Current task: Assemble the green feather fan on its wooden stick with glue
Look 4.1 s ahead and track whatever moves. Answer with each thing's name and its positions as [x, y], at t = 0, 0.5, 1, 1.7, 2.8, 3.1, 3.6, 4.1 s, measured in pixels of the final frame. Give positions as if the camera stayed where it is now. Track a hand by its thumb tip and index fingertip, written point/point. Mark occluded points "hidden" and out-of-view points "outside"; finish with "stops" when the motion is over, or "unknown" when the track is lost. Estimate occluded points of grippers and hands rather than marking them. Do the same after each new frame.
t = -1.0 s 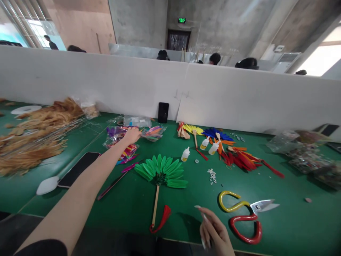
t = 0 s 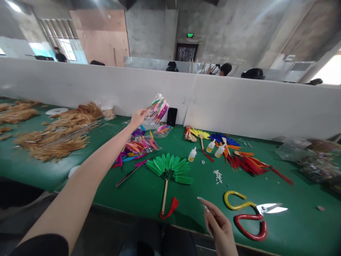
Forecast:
clear bag of multicolored feathers: [156, 111] [150, 115] [175, 205] [158, 202] [139, 178] stops
left hand: [147, 112]/[148, 112] [136, 119]/[139, 121] [168, 180]/[168, 184] [148, 179]/[149, 184] [186, 211]/[182, 199] [184, 205]/[182, 211] [112, 205]/[107, 219] [104, 201]/[106, 193]
right hand: [206, 208]/[200, 200] [216, 226]/[206, 211] [223, 214]/[217, 208] [206, 200]/[198, 214] [185, 197]/[175, 197] [182, 198]/[171, 192] [141, 218]/[142, 227] [163, 205]/[163, 203]

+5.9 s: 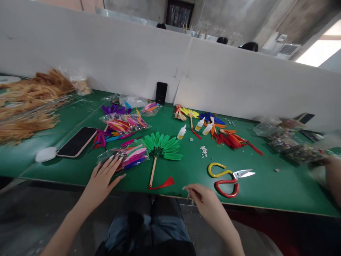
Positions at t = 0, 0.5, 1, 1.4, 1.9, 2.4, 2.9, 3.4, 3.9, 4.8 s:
clear bag of multicolored feathers: [128, 156] [119, 149] [155, 147] [148, 148] [146, 150] [147, 152] [172, 168] [170, 171] [174, 174] [169, 183]
left hand: [123, 175]/[122, 158] [105, 170]/[110, 160] [131, 159]/[141, 151] [126, 163]/[136, 155] [124, 166]/[134, 158] [123, 167]/[134, 159] [144, 173]/[157, 166] [141, 149]/[146, 145] [140, 151]/[142, 141] [159, 171]/[167, 166]
right hand: [190, 189]/[185, 192] [179, 189]/[182, 198] [187, 183]/[182, 190] [191, 177]/[181, 182] [189, 176]/[182, 189] [216, 214]/[212, 192] [182, 171]/[178, 164] [186, 169]/[180, 167] [194, 169]/[188, 180] [185, 174]/[182, 187]

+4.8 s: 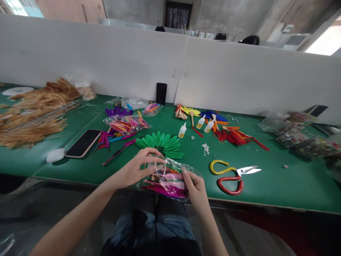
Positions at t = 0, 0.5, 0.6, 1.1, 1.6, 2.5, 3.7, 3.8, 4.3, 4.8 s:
clear bag of multicolored feathers: [168, 180] [168, 179] [170, 177] [199, 156] [124, 115] stops
single green feather: hidden hidden hidden [149, 173] [136, 121] [173, 126] [144, 123] [147, 129] [157, 138] [158, 139]
green feather fan with wooden stick and red tassel: [161, 145] [161, 145] [161, 145] [161, 145] [161, 145] [161, 145] [161, 145] [161, 145] [161, 145] [156, 125]
left hand: [157, 167]/[165, 163] [159, 158]/[161, 161] [155, 154]/[157, 156] [141, 150]/[145, 153] [124, 116]/[125, 120] [163, 125]/[163, 127] [147, 120]/[139, 125] [150, 124]/[141, 127] [163, 135]/[154, 135] [163, 136]/[154, 136]
right hand: [183, 170]/[181, 183] [184, 170]/[179, 182] [187, 169]/[181, 178] [213, 160]/[204, 155] [169, 133]/[167, 127] [168, 127]/[166, 139] [177, 127]/[172, 130] [185, 124]/[177, 128] [167, 158]/[167, 144] [160, 164]/[162, 147]

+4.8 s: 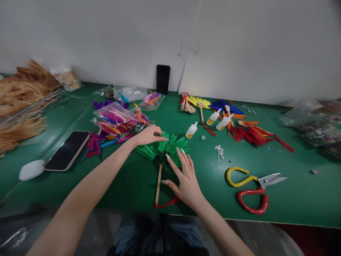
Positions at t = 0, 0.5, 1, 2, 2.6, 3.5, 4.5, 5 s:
left hand: [168, 141]/[156, 140] [166, 140]/[153, 141] [159, 129]/[156, 133] [150, 128]/[152, 128] [150, 129]/[152, 130] [152, 160]/[160, 149] [160, 133]/[158, 134] [160, 130]/[157, 134]
right hand: [165, 179]/[167, 157] [159, 177]/[160, 156] [160, 174]/[159, 157] [160, 174]/[159, 157] [162, 173]/[160, 158] [171, 169]/[167, 155] [175, 169]/[172, 156] [177, 163]/[174, 152]

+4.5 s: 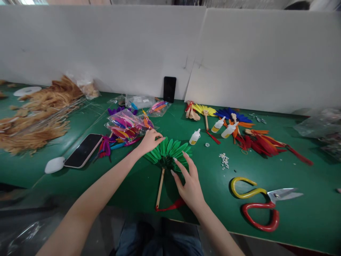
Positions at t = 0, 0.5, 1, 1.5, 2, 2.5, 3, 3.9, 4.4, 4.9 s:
left hand: [164, 138]/[163, 139] [164, 135]/[161, 138] [171, 134]/[168, 138] [168, 141]/[158, 144] [167, 143]/[156, 146] [167, 143]/[158, 146] [157, 133]/[159, 134] [164, 139]/[162, 141] [164, 138]/[162, 140] [158, 139]/[161, 136]
right hand: [176, 173]/[174, 160] [178, 167]/[177, 157] [162, 148]/[165, 152] [166, 152]/[168, 155] [168, 180]/[170, 162] [162, 180]/[163, 162] [163, 177]/[164, 161] [159, 181]/[163, 160] [160, 180]/[163, 160] [161, 178]/[163, 160]

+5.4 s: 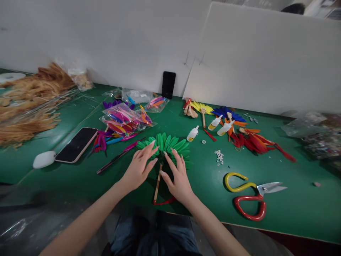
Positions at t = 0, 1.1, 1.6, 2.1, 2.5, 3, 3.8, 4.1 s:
left hand: [155, 160]/[156, 142] [165, 179]/[168, 155] stops

